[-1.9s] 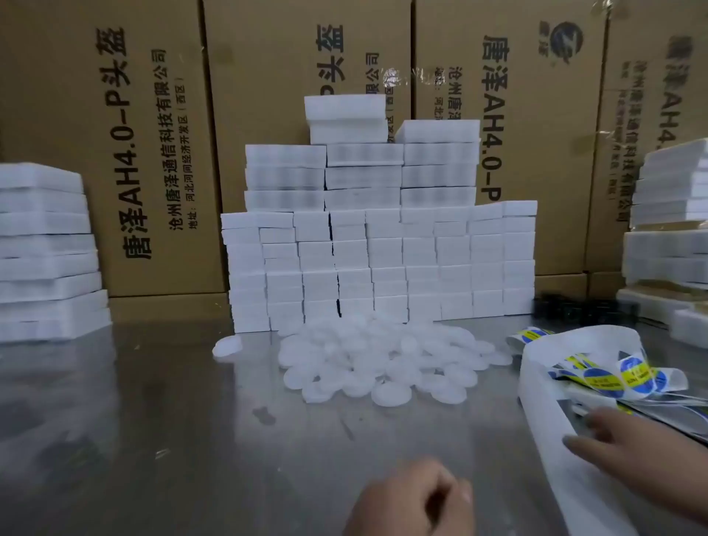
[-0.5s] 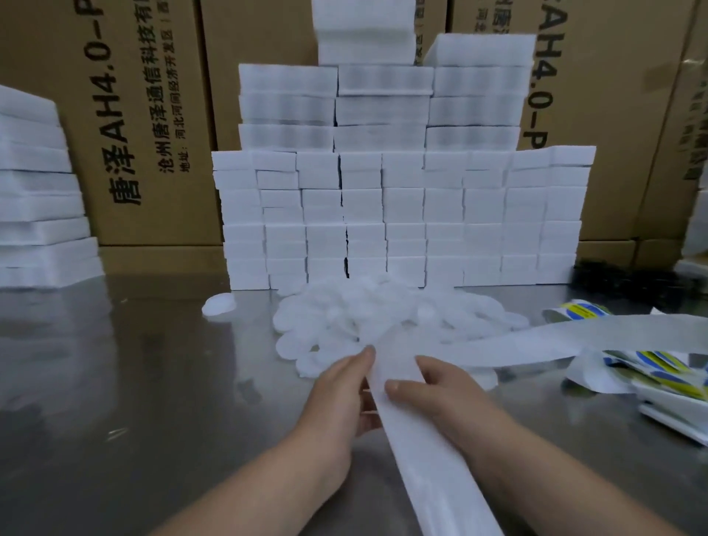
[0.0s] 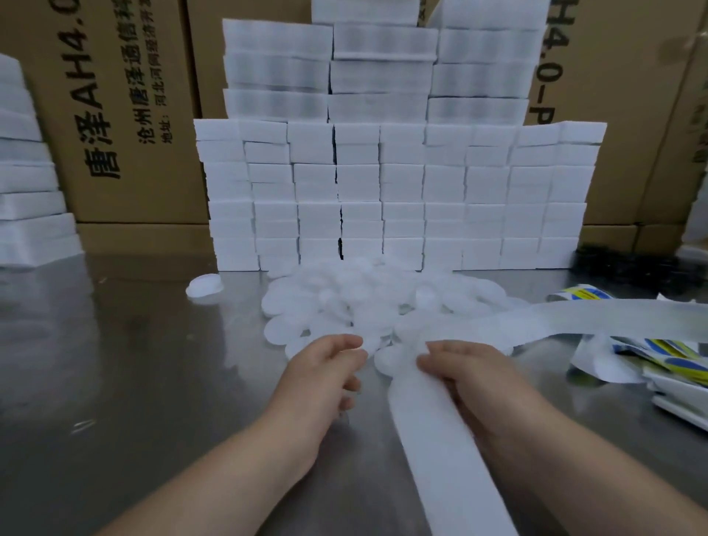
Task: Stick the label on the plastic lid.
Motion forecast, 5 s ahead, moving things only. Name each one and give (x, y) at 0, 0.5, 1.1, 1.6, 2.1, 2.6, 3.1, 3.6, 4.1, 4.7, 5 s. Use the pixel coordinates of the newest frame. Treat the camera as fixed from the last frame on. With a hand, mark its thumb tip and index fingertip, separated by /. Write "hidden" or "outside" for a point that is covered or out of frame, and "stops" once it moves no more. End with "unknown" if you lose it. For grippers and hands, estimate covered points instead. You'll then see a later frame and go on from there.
white label backing strip: (426, 403) (378, 414) (364, 414) (423, 413) (428, 422) (414, 426) (416, 420) (427, 408) (428, 415) (435, 417) (417, 413)
round blue and yellow label: hidden hidden hidden (438, 340) (429, 351) (412, 357) (416, 348) (428, 343) (423, 339) (417, 340) (406, 338)
translucent white plastic lid: hidden hidden hidden hidden hidden hidden hidden (351, 326) (387, 351) (391, 359) (384, 356)
left hand: (359, 349)/(366, 340) (382, 356)/(401, 393) (379, 345)/(382, 334) (387, 356)/(413, 360) (347, 381)/(343, 381) (358, 365)/(358, 326) (332, 341)/(337, 340) (353, 320)/(352, 322) (396, 347)/(408, 322) (412, 358)/(412, 326) (406, 357)/(403, 324)
right hand: (413, 360)/(403, 374) (386, 468)/(343, 448) (408, 466)/(373, 484) (422, 357)/(408, 356) (419, 372)/(408, 371) (401, 372)/(393, 359) (405, 363)/(396, 353) (414, 351)/(402, 351) (426, 387)/(394, 347) (415, 372)/(394, 358) (417, 379)/(385, 358)

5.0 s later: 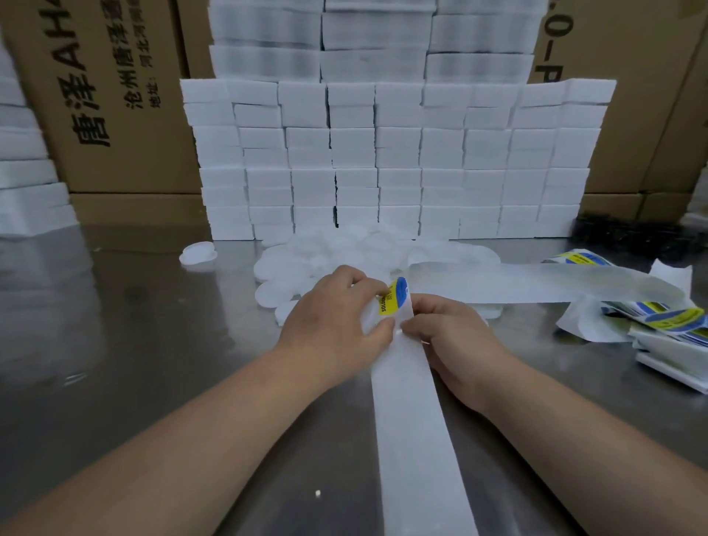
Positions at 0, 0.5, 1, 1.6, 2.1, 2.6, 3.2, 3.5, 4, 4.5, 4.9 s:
white label backing strip: (403, 370) (396, 373) (407, 367) (406, 362) (412, 372) (422, 370) (425, 371) (430, 372) (428, 373) stops
round blue and yellow label: (392, 297) (392, 303) (387, 300) (346, 280) (360, 279) (384, 290) (392, 294) (395, 298) (387, 298) stops
translucent white plastic lid: (370, 315) (368, 315) (358, 304) (317, 288) (326, 290) (340, 291) (342, 290) (341, 291) (337, 293) (333, 296) (341, 298)
left hand: (391, 316)/(390, 284) (395, 315)/(385, 295) (370, 293)/(366, 280) (323, 273)/(329, 284) (335, 271)/(335, 284) (359, 273)/(344, 273) (363, 276)/(345, 267) (364, 286)/(343, 268) (335, 265)/(347, 254) (312, 256)/(351, 276) (338, 293)/(344, 276)
right hand: (401, 337)/(370, 316) (404, 329)/(381, 324) (413, 325)/(407, 337) (414, 313)/(421, 260) (425, 320)/(393, 317) (417, 279)/(402, 315) (409, 286)/(401, 313) (406, 295)/(407, 311) (402, 301)/(403, 305) stops

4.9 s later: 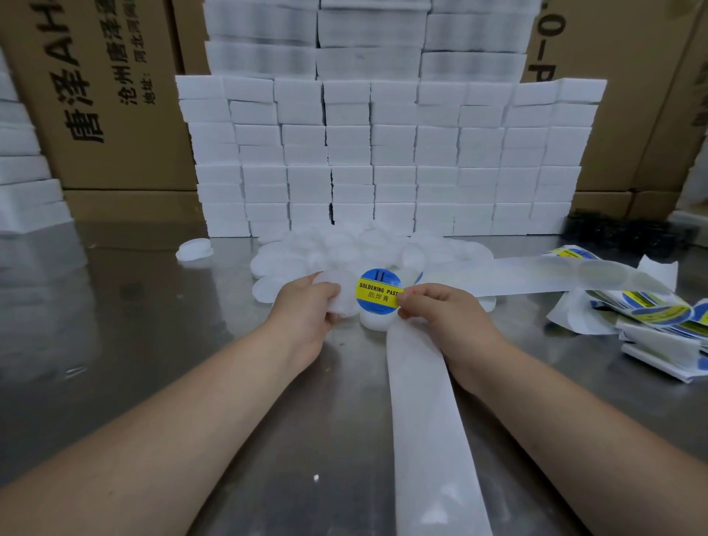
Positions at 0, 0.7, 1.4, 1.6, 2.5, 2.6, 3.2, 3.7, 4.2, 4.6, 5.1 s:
white label backing strip: (418, 365) (418, 367) (419, 369) (419, 368) (421, 370) (421, 369) (422, 370) (422, 371) (423, 372) (415, 378) (413, 381)
round blue and yellow label: (378, 292) (371, 297) (374, 299) (374, 299) (373, 299) (374, 299) (373, 301) (372, 302) (374, 294) (380, 308) (377, 320)
translucent white plastic lid: (337, 293) (359, 295) (369, 298) (370, 298) (372, 299) (373, 299) (373, 301) (372, 302) (373, 294) (380, 309) (377, 322)
left hand: (334, 287)/(340, 271) (355, 268)/(365, 263) (369, 276)/(376, 258) (371, 279)/(378, 261) (377, 285)/(380, 260) (377, 285)/(381, 260) (376, 287)/(381, 261) (373, 305)/(385, 262) (368, 294)/(383, 255) (375, 275)/(389, 274) (373, 275)/(368, 299)
right hand: (392, 295)/(393, 301) (385, 296)/(383, 300) (387, 296)/(385, 306) (387, 296)/(384, 306) (387, 297)/(386, 308) (387, 297)/(386, 308) (386, 297)/(384, 310) (385, 299)/(389, 316) (389, 291)/(399, 313) (392, 285)/(397, 319) (386, 289)/(396, 328)

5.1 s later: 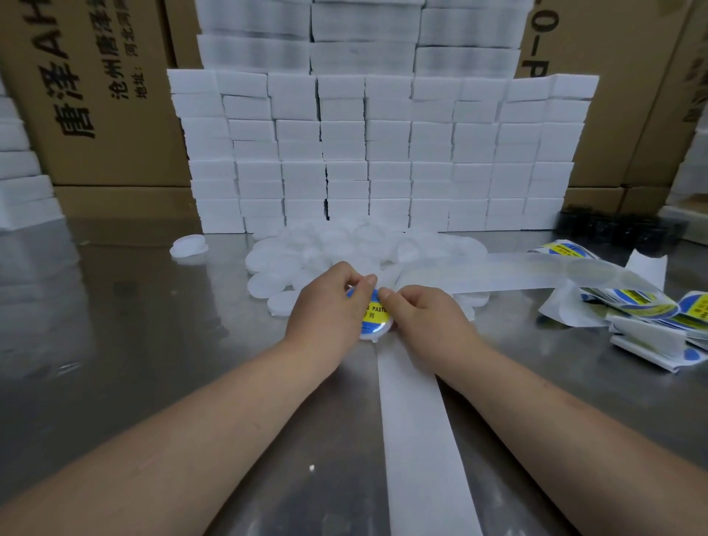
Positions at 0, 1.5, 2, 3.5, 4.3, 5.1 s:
white label backing strip: (407, 374) (413, 351) (399, 353) (412, 358) (416, 359) (422, 356)
round blue and yellow label: (372, 313) (349, 352) stops
translucent white plastic lid: (372, 315) (347, 356) stops
round blue and yellow label: hidden hidden (385, 267) (342, 260) (380, 274) (383, 273)
translucent white plastic lid: (284, 303) hidden (354, 283) (309, 273) (332, 275) (325, 276)
left hand: (367, 269)/(362, 293) (317, 270)/(302, 244) (356, 280)/(365, 266) (318, 255)/(323, 266) (353, 259)/(336, 251) (301, 253)/(327, 251)
right hand: (380, 283)/(390, 322) (411, 319)/(427, 310) (392, 323)/(368, 283) (414, 296)/(401, 239) (404, 260)/(393, 291) (397, 278)/(397, 287)

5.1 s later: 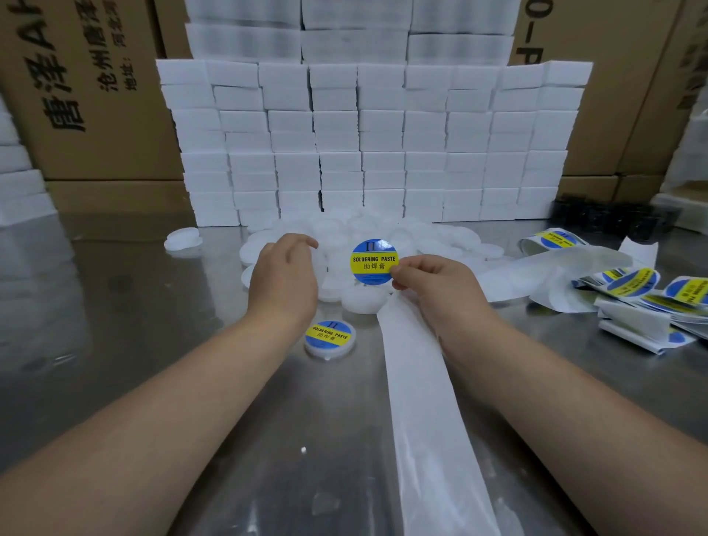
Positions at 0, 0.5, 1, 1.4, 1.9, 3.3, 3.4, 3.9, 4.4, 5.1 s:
white label backing strip: (413, 343) (397, 345) (394, 346) (394, 348) (394, 348) (407, 351) (408, 350) (407, 351) (425, 341) (411, 345)
round blue and yellow label: (374, 262) (354, 274) (350, 273) (350, 274) (350, 274) (329, 332) hidden hidden hidden hidden
translucent white plastic lid: (317, 265) (333, 267) (344, 270) (347, 273) (349, 272) (325, 337) hidden hidden hidden hidden
translucent white plastic lid: hidden hidden hidden hidden hidden hidden hidden hidden (354, 270) (360, 284)
left hand: (292, 243)/(319, 241) (319, 264)/(331, 243) (339, 251)/(345, 236) (348, 260)/(347, 235) (347, 262)/(348, 235) (332, 302)/(331, 317) (333, 303)/(340, 312) (358, 305)/(356, 313) (360, 276)/(365, 291) (392, 292)/(377, 272)
right hand: (389, 267)/(388, 275) (371, 280)/(367, 282) (367, 282)/(363, 281) (365, 281)/(361, 280) (365, 280)/(361, 280) (388, 267)/(384, 288) (390, 268)/(384, 287) (399, 286)/(380, 269) (396, 293)/(395, 292) (380, 269)/(369, 281)

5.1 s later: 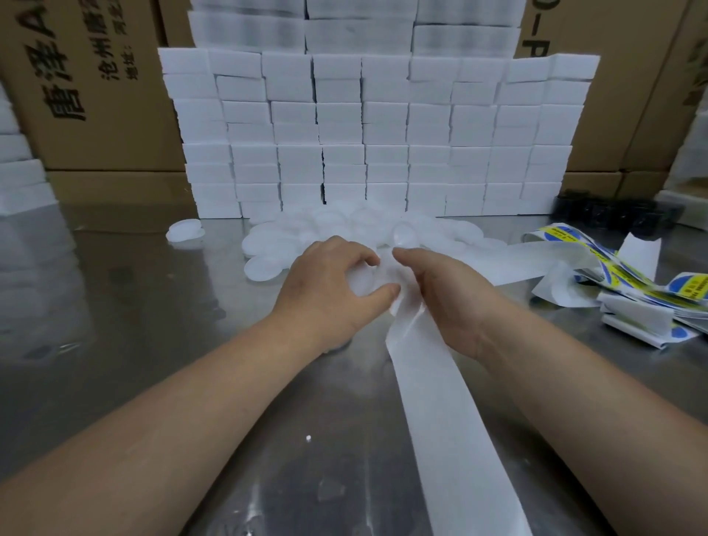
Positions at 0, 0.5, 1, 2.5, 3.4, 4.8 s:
round blue and yellow label: hidden (392, 259) (376, 274) (338, 241) (383, 261) (358, 267)
translucent white plastic lid: (364, 276) (359, 274) (361, 278) (311, 255) (327, 258) (338, 257)
left hand: (396, 284)/(381, 264) (358, 263)/(374, 260) (393, 272)/(386, 266) (321, 230)/(324, 253) (369, 248)/(335, 253) (340, 227)/(352, 224)
right hand: (385, 261)/(373, 273) (399, 300)/(375, 282) (383, 275)/(373, 290) (405, 274)/(405, 209) (403, 238)/(392, 272) (370, 270)/(371, 282)

